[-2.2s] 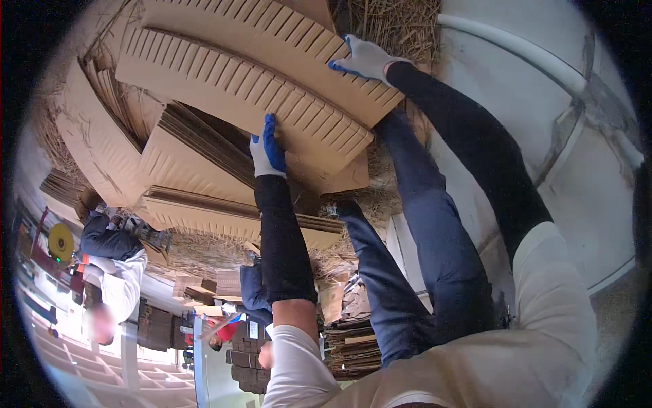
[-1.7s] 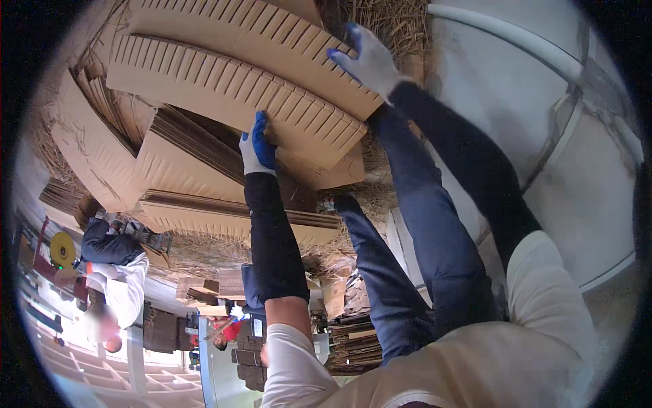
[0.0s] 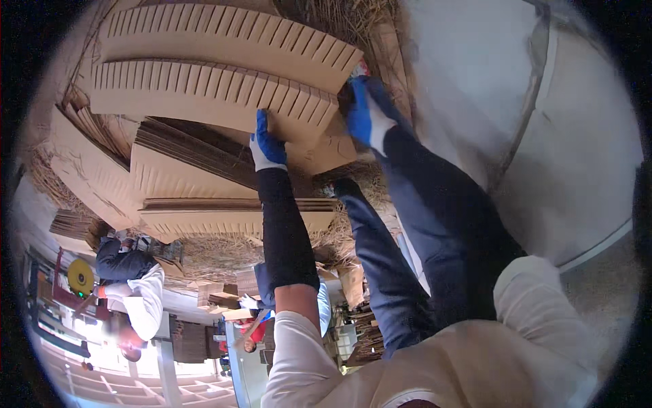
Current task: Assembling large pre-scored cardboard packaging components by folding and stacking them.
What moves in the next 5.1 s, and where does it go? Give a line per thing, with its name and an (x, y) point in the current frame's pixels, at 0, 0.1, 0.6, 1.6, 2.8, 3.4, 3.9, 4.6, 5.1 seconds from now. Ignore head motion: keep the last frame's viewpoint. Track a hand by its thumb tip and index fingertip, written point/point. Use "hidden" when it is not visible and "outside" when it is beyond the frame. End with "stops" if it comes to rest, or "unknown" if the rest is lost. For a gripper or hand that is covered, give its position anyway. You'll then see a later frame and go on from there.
stack of slotted cardboard strips: (214, 95) (218, 91) (209, 94) (207, 77) (191, 70) (199, 70) (204, 116) stops
stack of slotted cardboard with offcut fringe: (234, 218) (234, 218) (234, 218) (234, 218) (234, 218) (234, 218) (234, 218) (251, 206) (236, 298)
left hand: (274, 122)/(264, 110) (273, 124)/(260, 110) (277, 129)/(263, 107) (275, 113)/(277, 115) (157, 80)/(162, 81) (159, 84)/(162, 83) outside (318, 338)/(315, 333) (335, 305)/(318, 294)
right hand: (364, 81)/(349, 86) (347, 81)/(332, 86) (333, 86)/(326, 86) (359, 79)/(349, 78) (171, 50)/(186, 26) (171, 53)/(186, 27) (296, 139)/(298, 118) (299, 188)/(300, 167) (270, 280)/(273, 262)

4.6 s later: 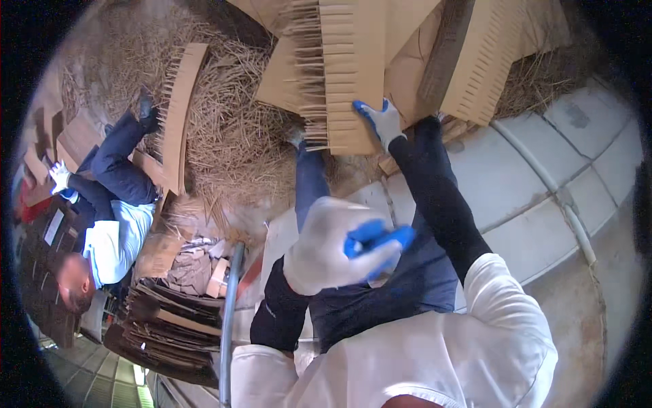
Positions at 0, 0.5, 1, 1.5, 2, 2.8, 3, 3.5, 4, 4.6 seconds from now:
stack of slotted cardboard with offcut fringe: (351, 56) (344, 31) hidden hidden hidden (351, 247) (269, 247) (371, 113) (414, 123) (450, 168)
left hand: (393, 255)/(377, 245) (317, 237)/(283, 205) (184, 388)/(139, 342) unknown
right hand: (357, 105)/(368, 99) (351, 108)/(341, 104) outside outside (369, 396)/(426, 398) outside outside (417, 312)/(552, 217) (442, 273)/(610, 166) (445, 277)/(565, 189)

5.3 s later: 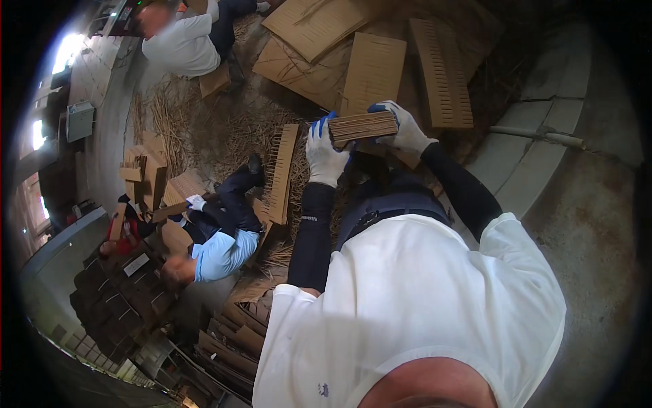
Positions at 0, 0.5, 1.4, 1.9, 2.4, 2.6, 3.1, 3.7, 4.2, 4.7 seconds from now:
stack of slotted cardboard with offcut fringe: (363, 128) (352, 121) (315, 165) (286, 228) (282, 238) (292, 229) (278, 229) (285, 223) (297, 211) (298, 211)
bunch of thin cardboard offcuts: hidden hidden (242, 199) (230, 247) (210, 243) (212, 240) (213, 256) (220, 249) (237, 241) (224, 265)
left hand: (354, 143)/(330, 114) (346, 139)/(318, 119) (288, 198)/(224, 173) (228, 239)/(219, 232) (205, 241)/(209, 237) (190, 250)/(194, 240) (232, 253)/(211, 242) (209, 249)/(209, 241) (247, 243)/(228, 232) (223, 271)/(223, 249)
right hand: (378, 138)/(375, 107) (366, 132)/(363, 101) (332, 140)/(312, 102) (282, 212)/(274, 199) (286, 224)/(277, 209) (295, 209)/(288, 201) (277, 210)/(271, 208) (288, 206)/(276, 194) (298, 194)/(284, 169) (302, 189)/(287, 160)

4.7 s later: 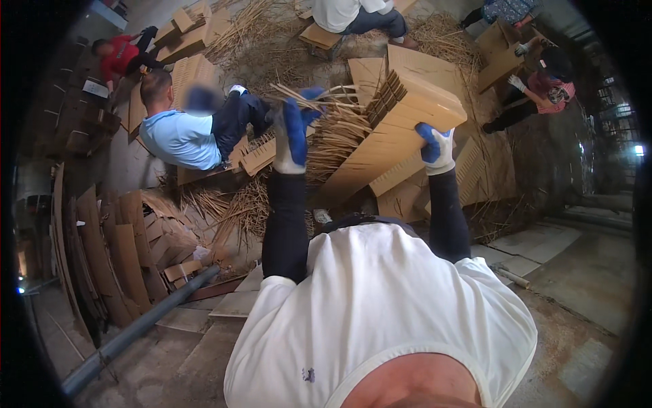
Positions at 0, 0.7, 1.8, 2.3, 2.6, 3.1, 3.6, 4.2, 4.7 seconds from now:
stack of slotted cardboard with offcut fringe: (389, 138) (394, 140) (384, 145) (384, 149) (383, 150) (393, 145) (403, 139) (403, 137) (389, 143)
bunch of thin cardboard offcuts: (301, 100) (345, 123) (335, 112) (337, 115) (353, 122) (301, 112) (356, 119) (341, 106) (304, 125)
left hand: (304, 99)/(313, 92) (370, 124)/(367, 106) (358, 111)/(352, 101) (356, 118)/(353, 100) (356, 121)/(357, 103) (328, 118)/(327, 105) (382, 133)/(372, 104) (350, 104)/(348, 100) (307, 124)/(304, 115)
right hand: (427, 125)/(425, 106) (426, 129)/(422, 112) (412, 137)/(410, 131) (417, 138)/(413, 128) (412, 137)/(408, 129) (428, 133)/(424, 118) (429, 123)/(427, 115) (425, 123)/(425, 119) (418, 128)/(418, 117)

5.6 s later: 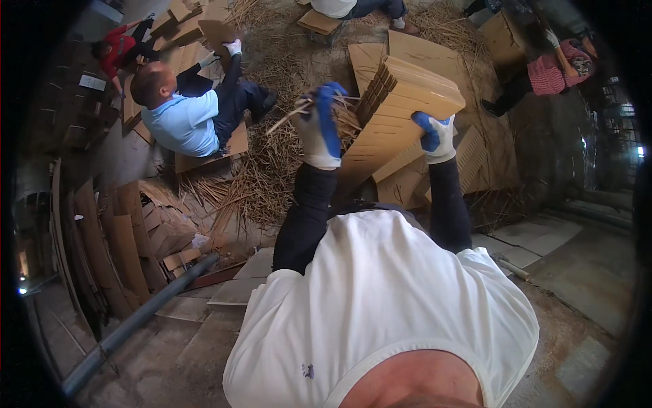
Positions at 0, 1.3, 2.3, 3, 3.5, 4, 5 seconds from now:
stack of slotted cardboard with offcut fringe: (389, 128) (370, 65) (389, 84) (394, 89) (380, 95) (372, 100) (380, 88)
bunch of thin cardboard offcuts: (303, 108) (297, 80) (332, 70) (315, 62) (303, 82) (245, 96) (324, 71)
left hand: (320, 91)/(326, 85) (354, 107)/(343, 85) (351, 80)/(343, 61) (332, 53)/(328, 49) (311, 74)/(295, 75) (242, 81)/(253, 74) (339, 72)/(332, 65)
right hand: (420, 111)/(418, 105) (387, 94)/(395, 64) (399, 94)/(403, 79) (405, 101)/(404, 87) (395, 101)/(394, 88) stops

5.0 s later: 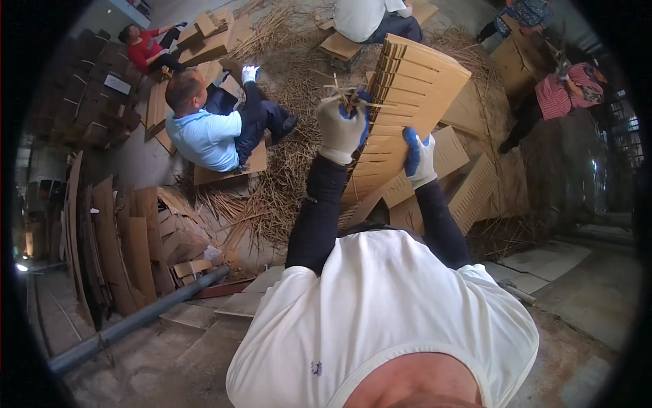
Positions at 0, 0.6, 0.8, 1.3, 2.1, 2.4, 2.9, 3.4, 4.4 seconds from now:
bunch of thin cardboard offcuts: (346, 100) (323, 104) (335, 86) (334, 109) (333, 106) (347, 115) (274, 118) (338, 115) (326, 120)
left hand: (359, 102)/(353, 95) (318, 91)/(330, 88) (356, 89)/(352, 89) (329, 108)/(342, 106) (352, 107)/(347, 105) (351, 108)/(349, 107) (280, 107)/(272, 101) (343, 119)/(336, 105) (346, 122)/(334, 109)
right hand: (409, 128)/(407, 119) (406, 131)/(404, 121) (408, 131)/(405, 120) (416, 129)/(413, 120) (410, 126)/(410, 115) (410, 127)/(409, 118) (415, 118)/(416, 112) (399, 116)/(398, 104) (399, 118)/(398, 106)

